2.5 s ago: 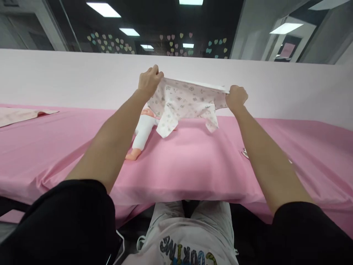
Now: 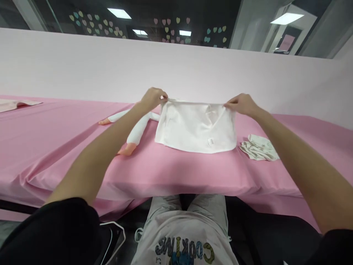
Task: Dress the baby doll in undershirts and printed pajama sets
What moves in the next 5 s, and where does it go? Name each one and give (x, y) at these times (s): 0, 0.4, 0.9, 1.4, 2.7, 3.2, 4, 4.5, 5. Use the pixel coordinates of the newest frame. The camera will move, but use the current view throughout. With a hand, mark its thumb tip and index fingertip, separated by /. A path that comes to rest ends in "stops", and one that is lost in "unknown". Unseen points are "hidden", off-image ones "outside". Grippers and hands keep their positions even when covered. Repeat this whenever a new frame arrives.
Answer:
white printed baby pajama top: (196, 127) (192, 110) (199, 112) (185, 139) (185, 135) (185, 135) (185, 135) (185, 135) (156, 138)
baby doll with white body: (140, 125) (140, 125) (140, 125) (140, 125) (135, 117) (130, 115) (185, 121) (189, 122) (185, 124)
left hand: (167, 99)/(168, 99) (164, 74)/(166, 69) (158, 78)/(160, 81) (165, 112)/(165, 114) (134, 112)/(124, 114) (130, 115)/(123, 114) (185, 129)/(177, 125) (181, 133)/(176, 129) (180, 134)/(171, 125)
right hand: (225, 105)/(226, 107) (236, 77)/(241, 77) (243, 83)/(245, 84) (214, 121)/(212, 122) (169, 122)/(167, 124) unknown

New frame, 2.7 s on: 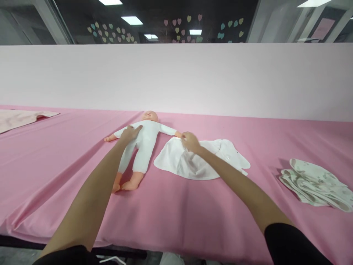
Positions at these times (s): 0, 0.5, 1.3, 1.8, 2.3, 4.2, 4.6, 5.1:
white printed baby pajama top: (203, 160) (203, 160) (203, 160) (203, 160) (167, 161) (177, 165) (180, 159) (177, 161)
baby doll with white body: (143, 134) (138, 135) (211, 157) (214, 154) (208, 154) (211, 160) stops
left hand: (142, 126)/(132, 128) (137, 132)/(131, 129) (203, 152)/(192, 143) (197, 156)/(192, 150) (197, 157)/(185, 144) (184, 136)/(186, 130) (180, 143)/(179, 138) (180, 141)/(178, 139)

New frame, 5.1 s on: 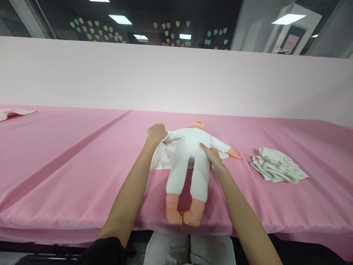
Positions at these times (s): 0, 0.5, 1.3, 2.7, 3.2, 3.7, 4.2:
white printed baby pajama top: (164, 153) (166, 151) (169, 147) (170, 140) (169, 140) (171, 142) (176, 141)
baby doll with white body: (192, 145) (191, 144) (190, 143) (187, 143) stops

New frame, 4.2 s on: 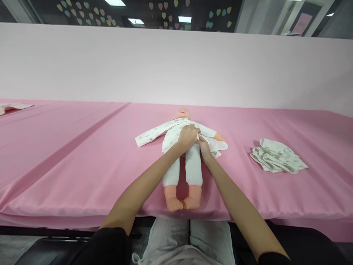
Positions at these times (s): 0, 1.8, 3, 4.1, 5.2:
left hand: (195, 134)/(198, 133) (194, 129)/(194, 130) (195, 130)/(195, 130) (201, 126)/(213, 119) (200, 111)/(204, 118)
right hand: (194, 138)/(192, 134) (198, 131)/(200, 132) unknown

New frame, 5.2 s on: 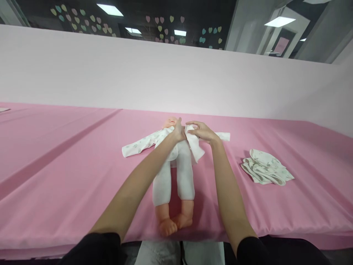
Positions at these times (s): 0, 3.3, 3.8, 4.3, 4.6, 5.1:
white printed baby pajama top: (167, 138) (170, 144) (173, 141) (175, 138) (175, 135) (195, 141)
right hand: (189, 132)/(185, 125) (175, 133)/(178, 133) unknown

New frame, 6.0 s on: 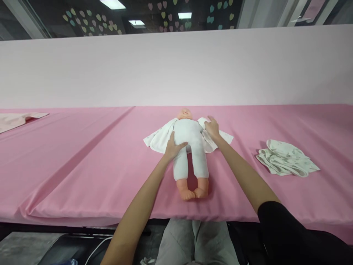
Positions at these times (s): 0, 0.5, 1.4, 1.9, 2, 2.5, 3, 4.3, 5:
white printed baby pajama top: (207, 135) (142, 183) stops
baby doll with white body: (187, 135) (187, 132) (173, 189) stops
cream printed baby pajama pants: (287, 159) (283, 160) (275, 164) (217, 158) (216, 157) (200, 141) (220, 114) (197, 165) (197, 173)
left hand: (187, 142)/(172, 131) (186, 140)/(174, 131) (180, 148)/(180, 139) (206, 97)/(191, 106) (198, 97)/(181, 106) (173, 116)/(171, 116) (172, 117)/(167, 114) (185, 155)/(188, 155) (191, 138)/(194, 143)

